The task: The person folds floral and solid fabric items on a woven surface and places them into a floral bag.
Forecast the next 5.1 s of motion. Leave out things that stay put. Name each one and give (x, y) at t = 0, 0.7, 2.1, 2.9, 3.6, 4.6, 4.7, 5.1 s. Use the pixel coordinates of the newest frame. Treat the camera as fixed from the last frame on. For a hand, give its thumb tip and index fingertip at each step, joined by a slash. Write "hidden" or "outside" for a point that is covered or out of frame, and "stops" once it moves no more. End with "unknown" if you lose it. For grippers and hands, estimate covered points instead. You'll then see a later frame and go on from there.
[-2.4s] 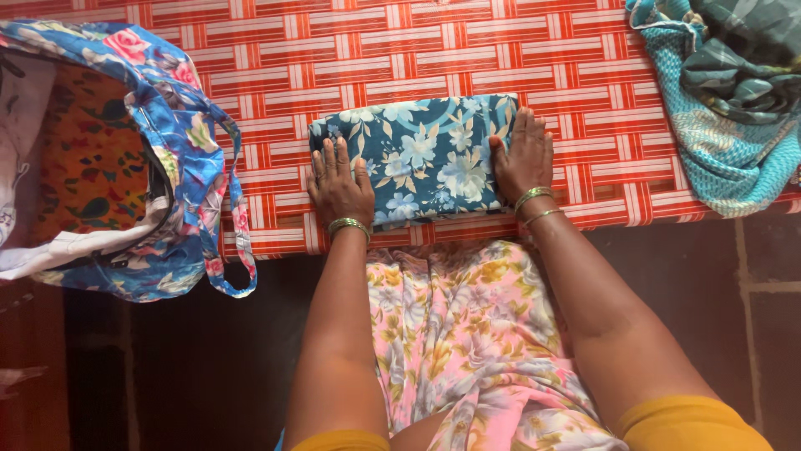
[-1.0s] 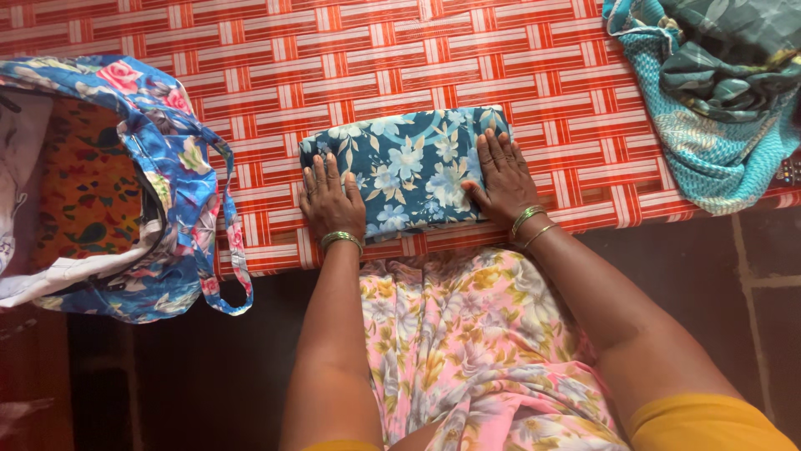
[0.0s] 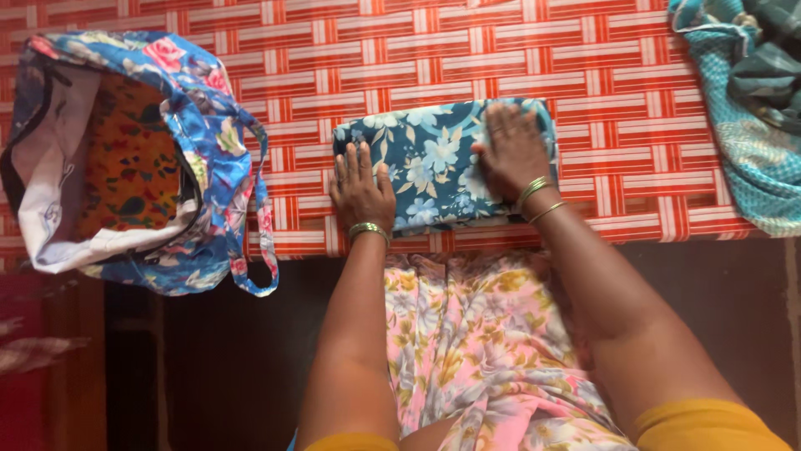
left hand: (381, 167)/(361, 144) (394, 168)/(375, 143) (520, 216)/(528, 185) (518, 216)/(526, 188) (508, 220)/(518, 198) (508, 218)/(515, 195) (508, 216)/(516, 196) (509, 216)/(526, 191)
right hand: (474, 147)/(493, 122) (549, 190)/(568, 155) (539, 96)/(527, 76) (492, 116)/(500, 90) (489, 173)/(494, 135) (495, 173)/(498, 143) (492, 160)/(500, 129) (523, 90)/(520, 96)

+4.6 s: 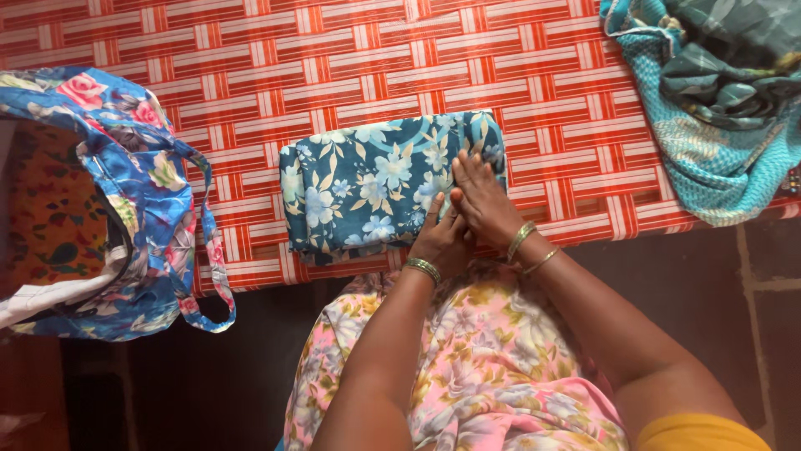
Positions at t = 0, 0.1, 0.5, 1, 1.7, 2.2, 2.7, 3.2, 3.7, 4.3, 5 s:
left hand: (472, 233)/(477, 209) (472, 231)/(478, 209) (473, 232)/(487, 205) (473, 240)/(473, 210) (470, 242)/(475, 212) (467, 241)/(470, 218) (469, 248)/(474, 219) (474, 246)/(474, 217) (471, 245)/(475, 212) (470, 232)/(476, 206) (458, 176)/(437, 156)
right hand: (453, 192)/(455, 157) (448, 178)/(455, 144) (473, 104)/(473, 107) (440, 184)/(439, 153) (434, 175)/(438, 146) (437, 164)/(442, 133) (445, 139)/(452, 110) (435, 163)/(437, 129) (446, 157)/(450, 119) (428, 140)/(442, 102) (443, 169)/(435, 135)

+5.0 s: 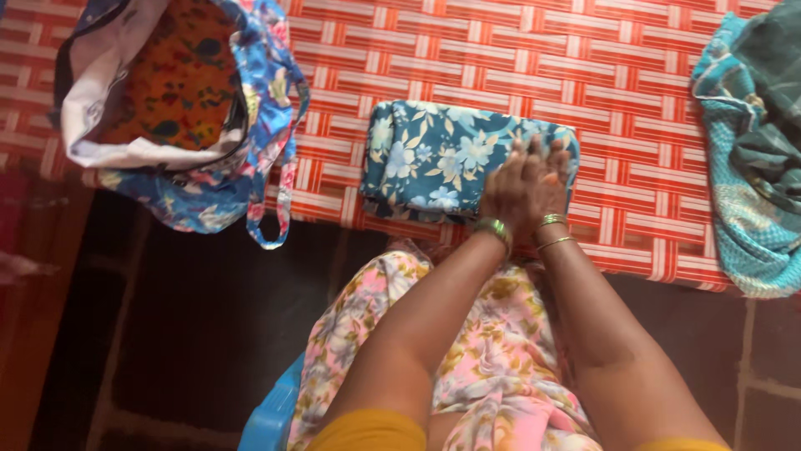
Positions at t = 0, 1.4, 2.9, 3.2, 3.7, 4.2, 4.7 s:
left hand: (538, 183)/(525, 158) (501, 146)/(489, 118) (453, 155)/(435, 126) (404, 150)/(380, 125) (543, 173)/(530, 140) (412, 138)/(388, 116) (515, 186)/(506, 155)
right hand: (513, 175)/(520, 140) (508, 173)/(532, 144) (510, 172)/(535, 146) (511, 171)/(535, 146) (517, 178)/(536, 148) (507, 180)/(531, 153) (509, 178)/(530, 145)

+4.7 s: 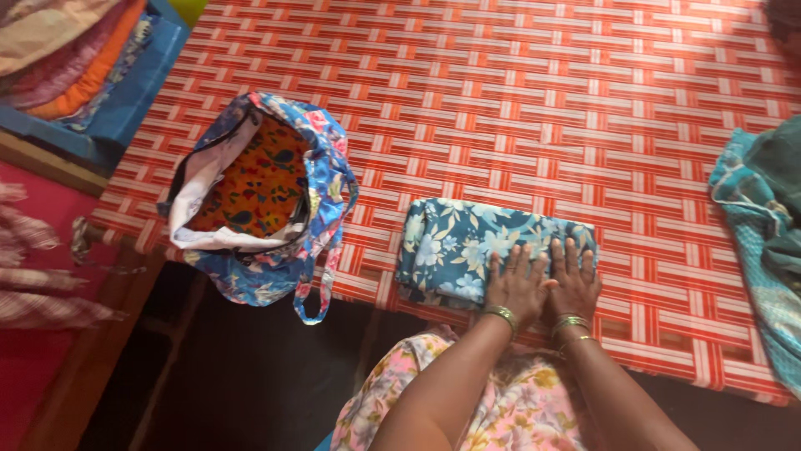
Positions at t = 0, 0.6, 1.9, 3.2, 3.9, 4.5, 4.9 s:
teal floral folded cloth: (494, 257) (494, 257) (508, 258) (296, 170) (327, 187) (326, 204) (315, 208)
blue floral bag: (258, 198) (258, 198) (258, 198) (258, 198) (317, 224) (314, 218) (314, 215)
left hand: (546, 278)/(535, 248) (440, 244)/(408, 224) (454, 267)/(441, 264) (329, 231)/(317, 216) (370, 228)/(370, 233) (332, 263)/(333, 267) (301, 268)/(283, 245)
right hand: (540, 269)/(557, 240) (537, 268)/(559, 244) (557, 277)/(592, 269) (368, 161)/(360, 152) (337, 171)/(343, 149) (335, 149)/(336, 138) (341, 152)/(343, 147)

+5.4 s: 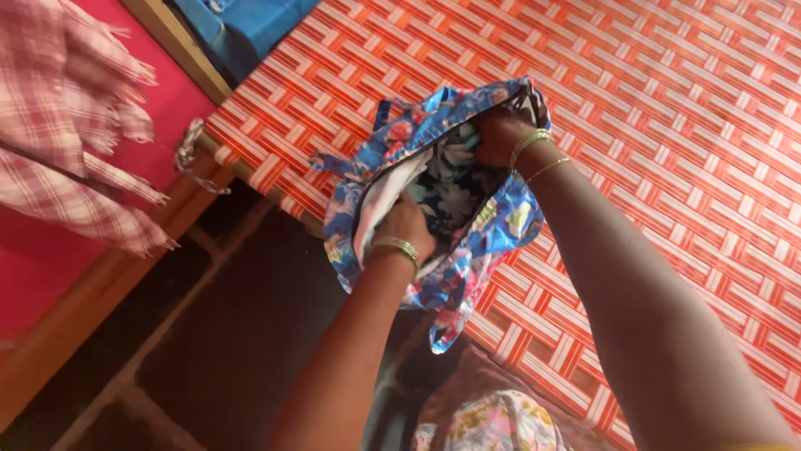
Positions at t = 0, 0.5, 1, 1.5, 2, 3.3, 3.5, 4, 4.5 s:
teal floral folded cloth: (451, 178) (447, 177) (429, 162) (446, 179) (455, 194) (463, 222) (449, 189) (434, 213) (434, 213)
blue floral bag: (433, 194) (437, 194) (429, 175) (430, 193) (447, 183) (422, 222) stops
left hand: (420, 234)/(394, 192) (414, 228)/(407, 193) (420, 208)/(409, 169) (416, 247)/(405, 186) (406, 232)/(396, 178) (418, 216)/(405, 175) (395, 170)/(383, 146) (384, 173)/(375, 146) (419, 265)/(421, 192)
right hand: (473, 153)/(475, 130) (479, 132)/(490, 124) (445, 136)/(453, 130) (440, 143)/(440, 119) (504, 173)/(514, 154) outside/(611, 428) outside/(596, 428) outside/(590, 443) (502, 393)/(503, 364)

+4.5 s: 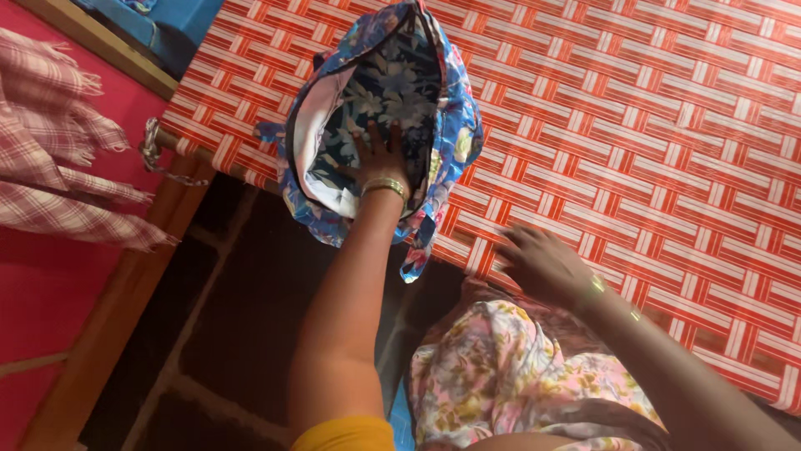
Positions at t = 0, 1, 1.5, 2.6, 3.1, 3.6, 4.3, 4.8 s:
dark green patterned cloth: hidden hidden outside outside outside outside (662, 205) (647, 202)
left hand: (406, 183)/(393, 114) (401, 188)/(385, 133) (409, 159)/(393, 148) (571, 283)/(564, 212) (594, 293)/(583, 222) (589, 301)/(574, 227) (555, 281)/(544, 250) (567, 241)/(563, 218)
right hand: (496, 267)/(493, 244) (397, 126)/(400, 82) (608, 298)/(613, 272) outside outside outside (651, 275)/(680, 253) (630, 276)/(657, 273)

